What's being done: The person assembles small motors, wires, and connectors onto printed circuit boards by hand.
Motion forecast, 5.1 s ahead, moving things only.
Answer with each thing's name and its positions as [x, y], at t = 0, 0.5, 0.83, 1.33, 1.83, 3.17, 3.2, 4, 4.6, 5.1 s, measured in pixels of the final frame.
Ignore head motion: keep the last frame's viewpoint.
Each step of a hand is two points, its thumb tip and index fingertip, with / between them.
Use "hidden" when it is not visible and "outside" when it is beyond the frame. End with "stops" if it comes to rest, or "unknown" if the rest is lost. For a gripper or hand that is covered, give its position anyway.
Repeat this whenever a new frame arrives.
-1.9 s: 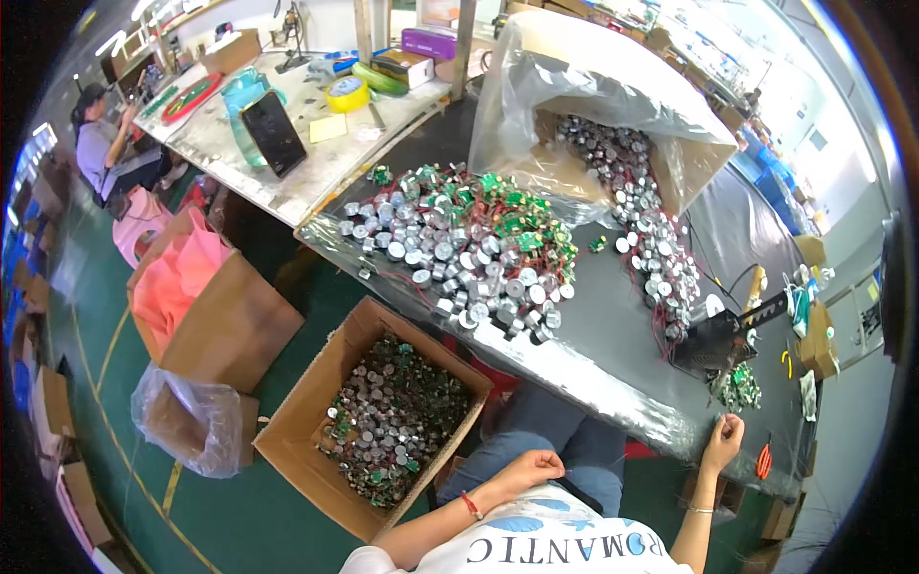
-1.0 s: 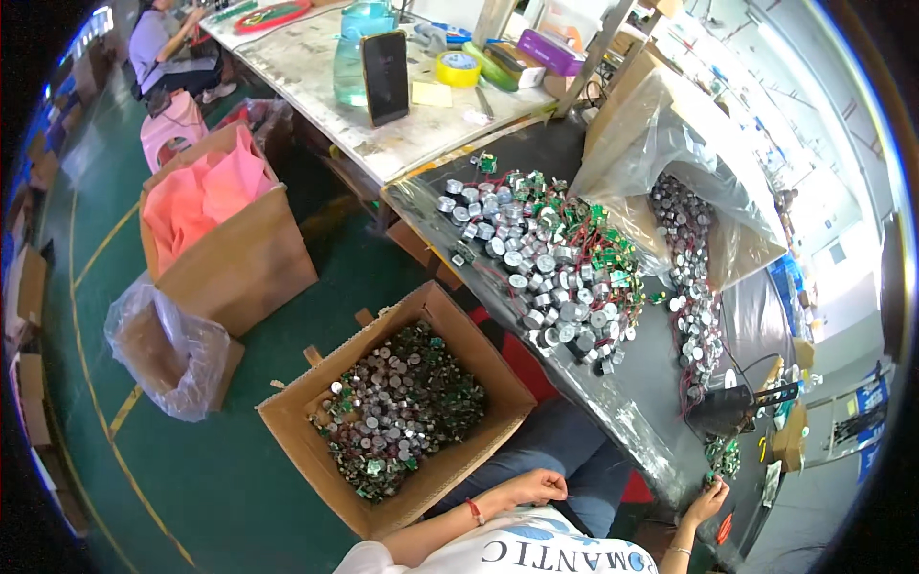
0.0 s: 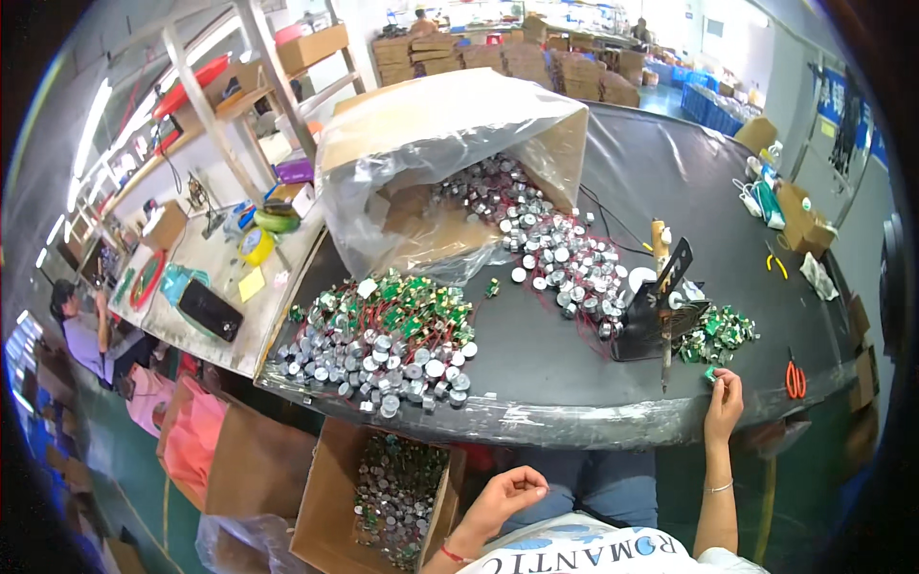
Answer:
green circuit board: [711, 375] [695, 389] [691, 398] [683, 383] [684, 403] [656, 398] [657, 398] [652, 402] [648, 407] hidden
small silver motor with wires: hidden [538, 391] [541, 395] [545, 400] [549, 405] hidden hidden hidden hidden [499, 340]
thin solder wire: hidden [693, 397] [690, 406] [688, 409] [686, 413] [658, 410] [659, 409] [657, 410] [655, 421] [660, 426]
left hand: [544, 488]/[545, 484] [591, 402]/[588, 403] [581, 390]/[577, 388] [496, 133]/[487, 132] [608, 409]/[604, 405] [640, 406]/[638, 400] [640, 406]/[639, 399] [639, 408]/[637, 402] [630, 409]/[626, 406] [578, 353]/[585, 333]
right hand: [725, 379]/[719, 378] [705, 400]/[703, 401] [706, 409]/[700, 415] [701, 395]/[693, 398] [689, 418]/[688, 421] [667, 415]/[674, 416] [667, 414]/[674, 415] [660, 417]/[668, 415] [663, 421]/[669, 422] [675, 427]/[673, 428]

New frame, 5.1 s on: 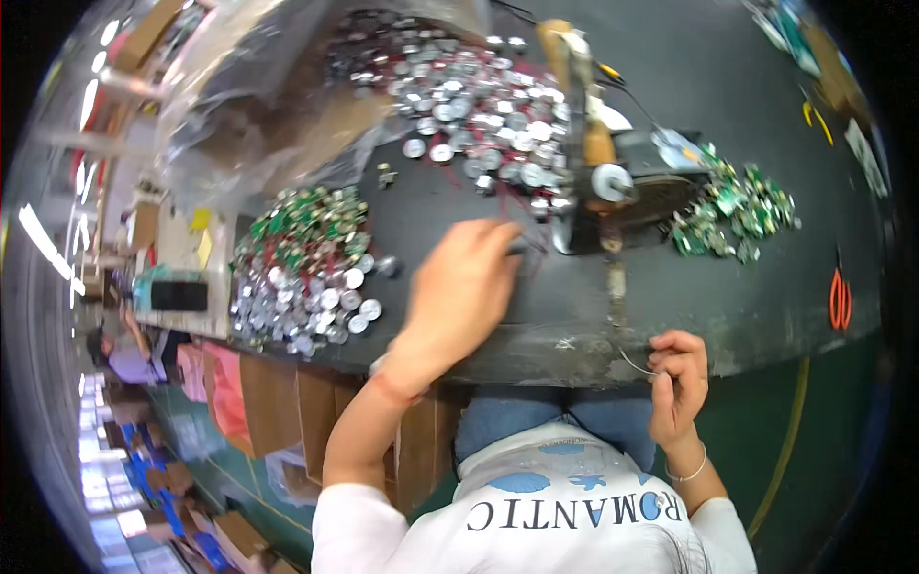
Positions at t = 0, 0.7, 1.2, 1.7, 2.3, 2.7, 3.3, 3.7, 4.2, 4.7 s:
green circuit board: hidden hidden hidden hidden [680, 319] [655, 348] [615, 343] [624, 331] [618, 343] [620, 336]
small silver motor with wires: [517, 245] [539, 292] [544, 411] [519, 377] [484, 330] [494, 333] hidden hidden hidden hidden
thin solder wire: [636, 366] [643, 346] [686, 305] [723, 262] [661, 333] [646, 373] [621, 373] [628, 356] [624, 360] [626, 352]
left hand: [502, 258]/[508, 228] [553, 313]/[533, 293] [549, 432]/[567, 404] [489, 327]/[486, 329] [549, 347]/[547, 347] [565, 357]/[562, 352] [590, 351]/[587, 341] [594, 343]/[589, 333] [592, 352]/[587, 346] [595, 344]/[590, 335]
right hand: [657, 373]/[656, 370] [651, 367]/[655, 366] [613, 403]/[637, 409] [723, 276]/[736, 271] [674, 332]/[689, 341] [646, 351]/[669, 369] [638, 366]/[649, 379] [643, 351]/[657, 367] [635, 357]/[649, 369] [634, 350]/[646, 360]

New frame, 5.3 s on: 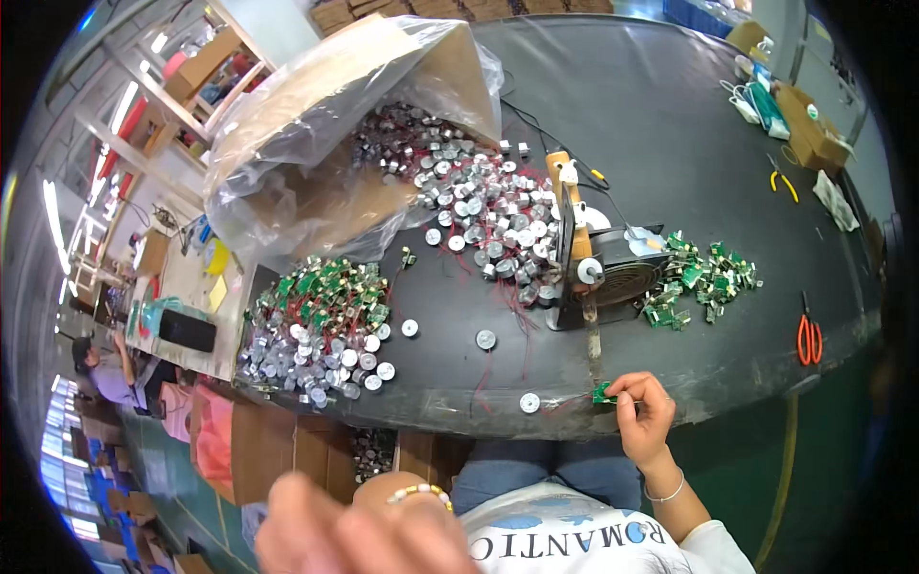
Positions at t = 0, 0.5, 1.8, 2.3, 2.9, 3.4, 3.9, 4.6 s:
green circuit board: hidden hidden hidden [681, 309] [629, 406] [597, 402] [600, 392] [594, 397]
small silver motor with wires: [485, 340] [485, 340] [515, 451] [443, 365] hidden hidden hidden hidden
thin solder wire: hidden hidden [561, 454] [685, 316] [631, 412] [606, 424] [596, 404] [600, 412]
left hand: outside/[330, 565] [494, 438]/[489, 405] [536, 457]/[534, 442] [506, 367]/[505, 371] [544, 405]/[542, 404] [564, 408]/[564, 402] [572, 400]/[572, 394] [572, 407]/[572, 399]
right hand: [621, 394]/[625, 404] [629, 401]/[628, 410] [569, 455]/[591, 452] [681, 317]/[685, 313] [633, 405]/[646, 410] [605, 424]/[625, 428] [608, 408]/[618, 413] [607, 413]/[619, 416]

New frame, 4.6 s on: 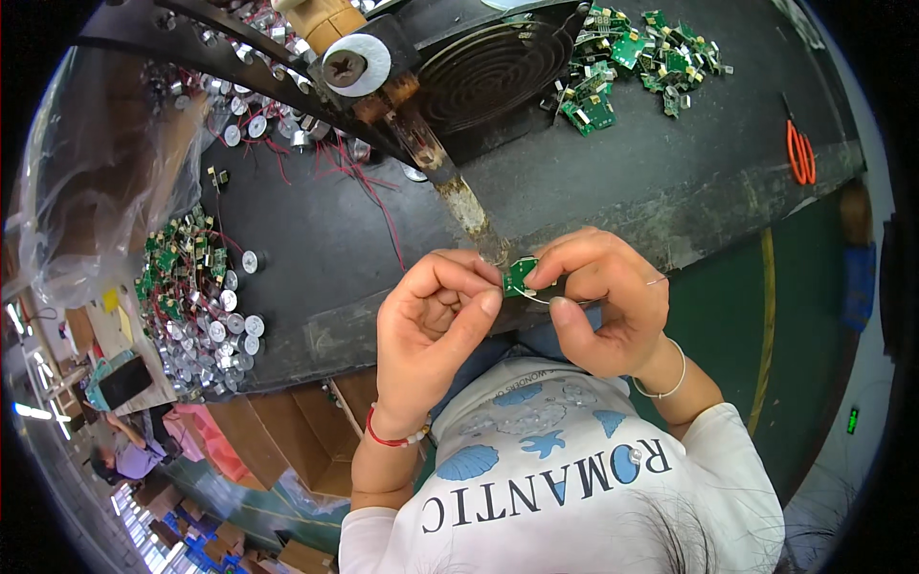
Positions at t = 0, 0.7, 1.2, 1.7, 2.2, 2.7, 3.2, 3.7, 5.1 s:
green circuit board: hidden hidden hidden hidden hidden hidden hidden [606, 201] [528, 265]
small silver motor with wires: hidden hidden hidden [410, 278] [374, 306] [364, 305] [355, 304] [346, 303] hidden
thin solder wire: [537, 300] [526, 298] [566, 291] [546, 322] [523, 352] [499, 382] [565, 295] [621, 208] [539, 291]
left hand: [490, 302]/[484, 291] [491, 291]/[479, 290] [259, 247]/[252, 217] [430, 288]/[397, 285] [389, 312]/[363, 293] [488, 373]/[484, 370] [500, 378]/[495, 370] [425, 294]/[423, 295] [495, 291]/[484, 282]
right hand: [550, 299]/[571, 303] [537, 302]/[562, 307] [588, 299]/[597, 302] [571, 323]/[580, 323] [562, 352]/[571, 341] [512, 368]/[539, 360] [568, 267]/[586, 266] [611, 210]/[628, 210] [560, 292]/[579, 302]

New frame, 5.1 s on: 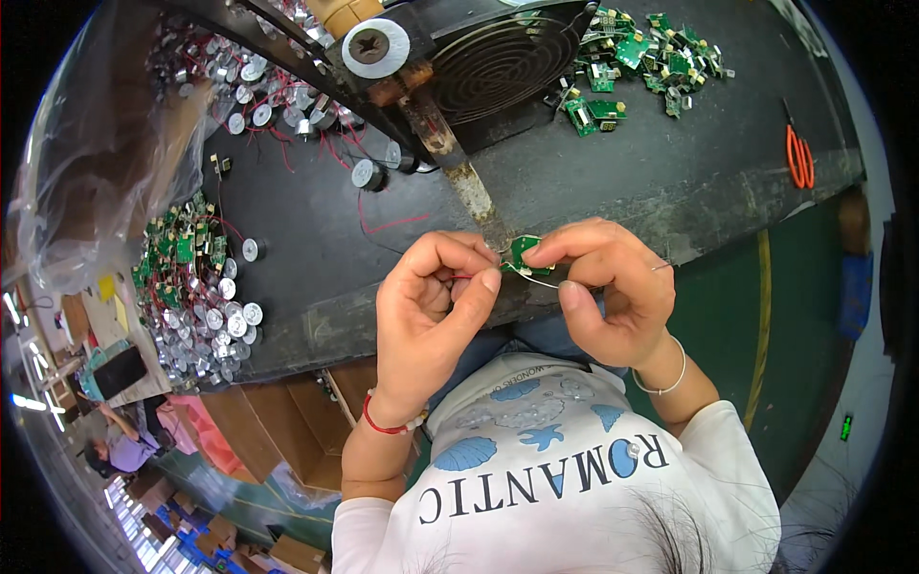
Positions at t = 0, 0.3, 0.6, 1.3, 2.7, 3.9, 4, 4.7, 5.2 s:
green circuit board: [607, 112] [607, 112] [607, 112] [607, 112] hidden [590, 187] [584, 183] [515, 268] [520, 262]
small silver motor with wires: [368, 175] [368, 175] [368, 175] [368, 175] hidden [338, 299] [353, 281] [385, 283] hidden
thin solder wire: [538, 281] [536, 275] [541, 289] [537, 294] [565, 316] [615, 206] [607, 192] [546, 321] [541, 288]
left hand: [496, 280]/[484, 271] [496, 278]/[484, 269] [499, 292]/[489, 279] [496, 290]/[487, 278] [368, 225]/[371, 178] [425, 279]/[431, 271] [428, 272]/[434, 268] [477, 295]/[469, 292] [492, 282]/[482, 271]
right hand: [560, 283]/[579, 293] [557, 276]/[577, 287] [558, 294]/[583, 299] [563, 293]/[586, 300] [575, 338]/[595, 325] [582, 201]/[611, 201] [575, 191]/[602, 190] [536, 288]/[574, 300] [561, 292]/[576, 294]

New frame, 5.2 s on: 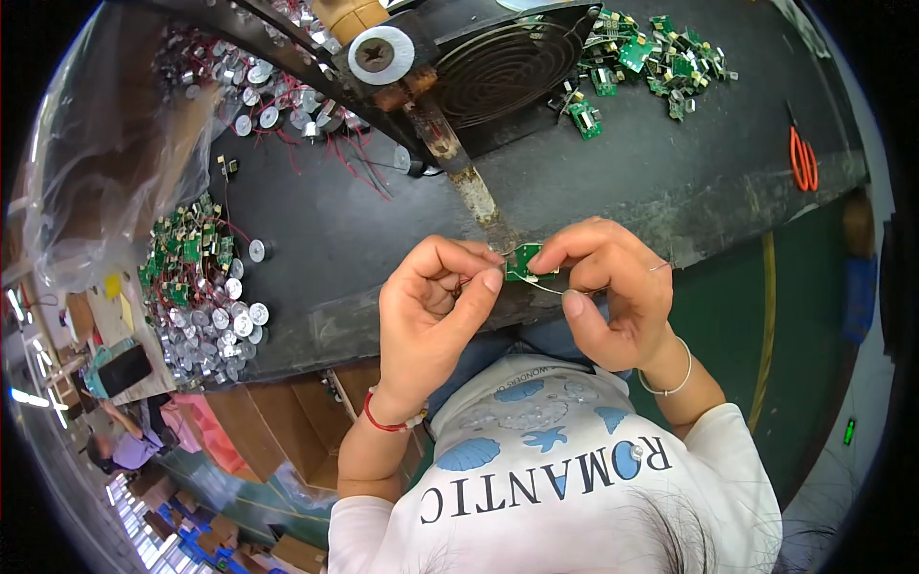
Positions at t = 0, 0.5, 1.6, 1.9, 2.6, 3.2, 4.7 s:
green circuit board: [524, 263] [534, 245] [435, 282] hidden hidden hidden hidden
thin solder wire: [544, 288] [535, 277] [582, 252] [607, 307] hidden hidden [585, 256]
left hand: [496, 282]/[487, 272] [490, 275]/[478, 261] [380, 295]/[372, 295] [280, 210]/[271, 184] [502, 385]/[499, 354] [504, 375]/[503, 366] [281, 243]/[279, 238]
right hand: [565, 293]/[580, 295] [560, 284]/[575, 287] [594, 287]/[597, 282] [617, 299]/[620, 299] [519, 335]/[539, 330] [534, 343]/[564, 348] [593, 235]/[623, 254]

